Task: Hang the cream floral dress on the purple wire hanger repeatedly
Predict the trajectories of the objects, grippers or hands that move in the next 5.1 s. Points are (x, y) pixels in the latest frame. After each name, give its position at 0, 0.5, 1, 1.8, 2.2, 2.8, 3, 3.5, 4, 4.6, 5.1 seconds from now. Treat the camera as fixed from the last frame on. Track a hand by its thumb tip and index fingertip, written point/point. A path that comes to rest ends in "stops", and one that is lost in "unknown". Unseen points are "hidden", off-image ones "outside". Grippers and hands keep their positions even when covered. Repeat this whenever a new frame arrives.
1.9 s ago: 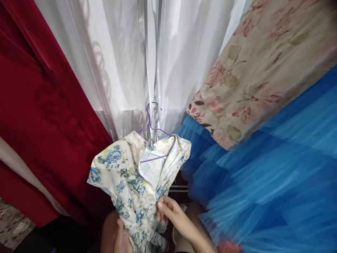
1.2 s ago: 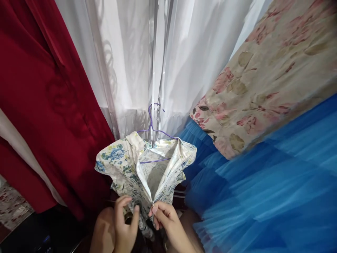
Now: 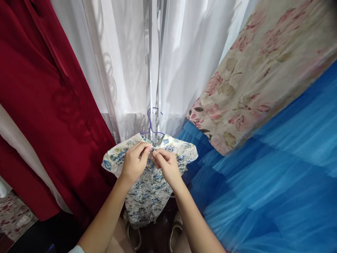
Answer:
cream dress with blue flowers: (150, 176) (155, 164) (165, 192) (173, 206) (177, 190) (150, 178) (152, 169) (155, 175) (146, 166) (156, 174) (152, 176)
left hand: (151, 148)/(153, 148) (110, 152)/(111, 155) (158, 174)/(161, 177) unknown
right hand: (154, 152)/(152, 160) (149, 175)/(149, 183) (171, 201)/(170, 192) (176, 218)/(173, 215) unknown

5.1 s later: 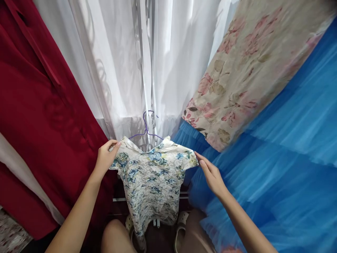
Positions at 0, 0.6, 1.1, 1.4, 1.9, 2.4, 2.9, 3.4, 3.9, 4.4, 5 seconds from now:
cream dress with blue flowers: (153, 179) (144, 183) (128, 207) (151, 189) (148, 185) (151, 177) (158, 176) (156, 167) (160, 176) (160, 167) (180, 180)
purple wire hanger: (147, 137) (120, 143) (150, 168) (163, 136) (154, 140) (158, 136) stops
right hand: (198, 161)/(193, 153) (169, 188)/(156, 180) (179, 198)/(179, 161) (190, 166)/(193, 141) (185, 168)/(181, 146) (154, 190)/(157, 200) (161, 198)/(161, 207) (166, 153)/(164, 158) (162, 153)/(163, 159) (160, 171)/(161, 177) (180, 191)/(183, 180)

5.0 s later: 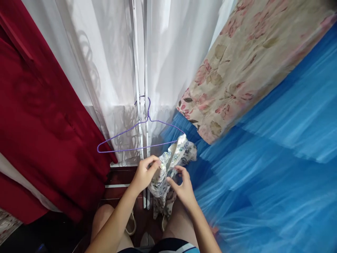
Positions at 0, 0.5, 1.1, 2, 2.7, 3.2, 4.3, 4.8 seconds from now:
cream dress with blue flowers: (168, 170) (150, 204) (133, 176) (150, 161) (159, 169) (151, 169) hidden (133, 171)
purple wire hanger: (144, 135) (144, 135) (144, 135) (150, 125) (150, 129) (148, 125) hidden (133, 129)
left hand: (159, 161)/(160, 166) (142, 197)/(140, 198) (107, 143)/(108, 145) (127, 132)/(129, 131) (117, 131)/(118, 130) (105, 137)/(108, 139) unknown
right hand: (168, 180)/(172, 170) (157, 180)/(154, 184) (150, 163)/(147, 158) (184, 140)/(182, 135) (182, 139)/(177, 140) (195, 140)/(180, 141) (165, 229)/(153, 217) (146, 184)/(147, 187)

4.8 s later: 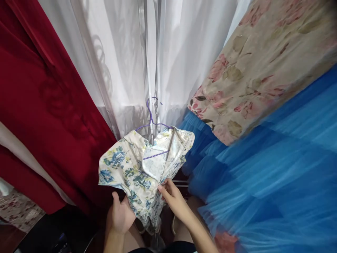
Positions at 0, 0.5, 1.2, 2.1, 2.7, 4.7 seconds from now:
cream dress with blue flowers: (145, 172) (144, 173) (147, 166) (145, 161) (165, 176) (156, 165)
right hand: (159, 186)/(159, 189) (151, 185)/(153, 193) (155, 163)/(158, 171) (150, 150)/(152, 155) (171, 172)/(174, 177) (171, 135)/(171, 138)

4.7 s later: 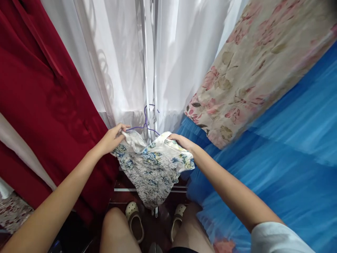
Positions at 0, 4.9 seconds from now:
cream dress with blue flowers: (153, 167) (148, 178)
purple wire hanger: (146, 131) (158, 131)
left hand: (124, 136)/(127, 131) (131, 190)/(128, 184)
right hand: (167, 139)/(167, 142) (156, 181)/(159, 187)

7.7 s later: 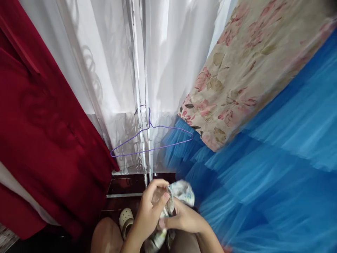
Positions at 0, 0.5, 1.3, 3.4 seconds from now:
cream dress with blue flowers: (174, 200) (154, 226) (145, 173) hidden
right hand: (163, 223)/(156, 202) (168, 197)/(170, 204) (180, 152)/(188, 135) unknown

